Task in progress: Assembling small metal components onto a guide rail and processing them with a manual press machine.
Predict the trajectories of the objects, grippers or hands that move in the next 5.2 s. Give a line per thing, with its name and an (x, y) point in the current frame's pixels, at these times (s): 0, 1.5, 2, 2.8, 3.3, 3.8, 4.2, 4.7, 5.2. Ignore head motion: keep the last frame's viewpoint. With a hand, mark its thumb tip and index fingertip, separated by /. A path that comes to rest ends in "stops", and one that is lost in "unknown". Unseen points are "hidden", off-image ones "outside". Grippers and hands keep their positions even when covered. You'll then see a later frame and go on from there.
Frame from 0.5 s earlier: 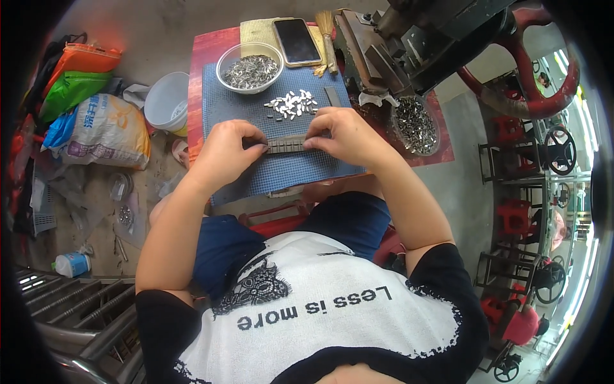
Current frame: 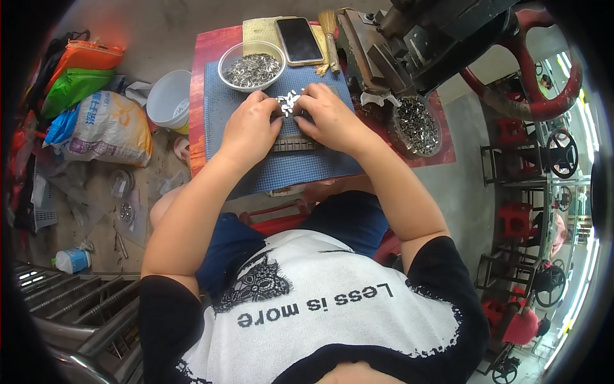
left hand: (277, 119)/(276, 112) (271, 136)/(270, 130) (270, 118)/(267, 113) (284, 146)/(281, 137) (278, 147)/(275, 134) (266, 148)/(264, 135) (265, 143)/(262, 129) (241, 138)/(237, 135) (220, 131)/(218, 125)
right hand: (300, 121)/(299, 114) (296, 126)/(301, 123) (293, 129)/(295, 120) (317, 132)/(318, 125) (309, 149)/(315, 136) (299, 145)/(304, 131) (299, 145)/(305, 127) (292, 150)/(300, 133) (330, 128)/(337, 123)

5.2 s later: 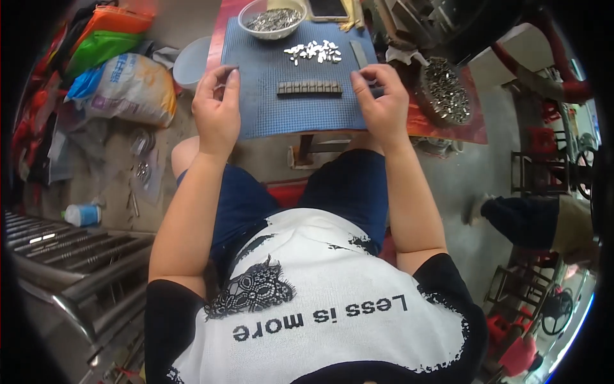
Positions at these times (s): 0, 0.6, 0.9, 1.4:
left hand: (235, 74)/(235, 70) (242, 74)/(236, 67) (246, 77)/(239, 71) (256, 87)/(246, 84)
right hand: (352, 78)/(360, 75) (367, 69)/(367, 67) (364, 74)/(367, 71) (349, 81)/(354, 77)

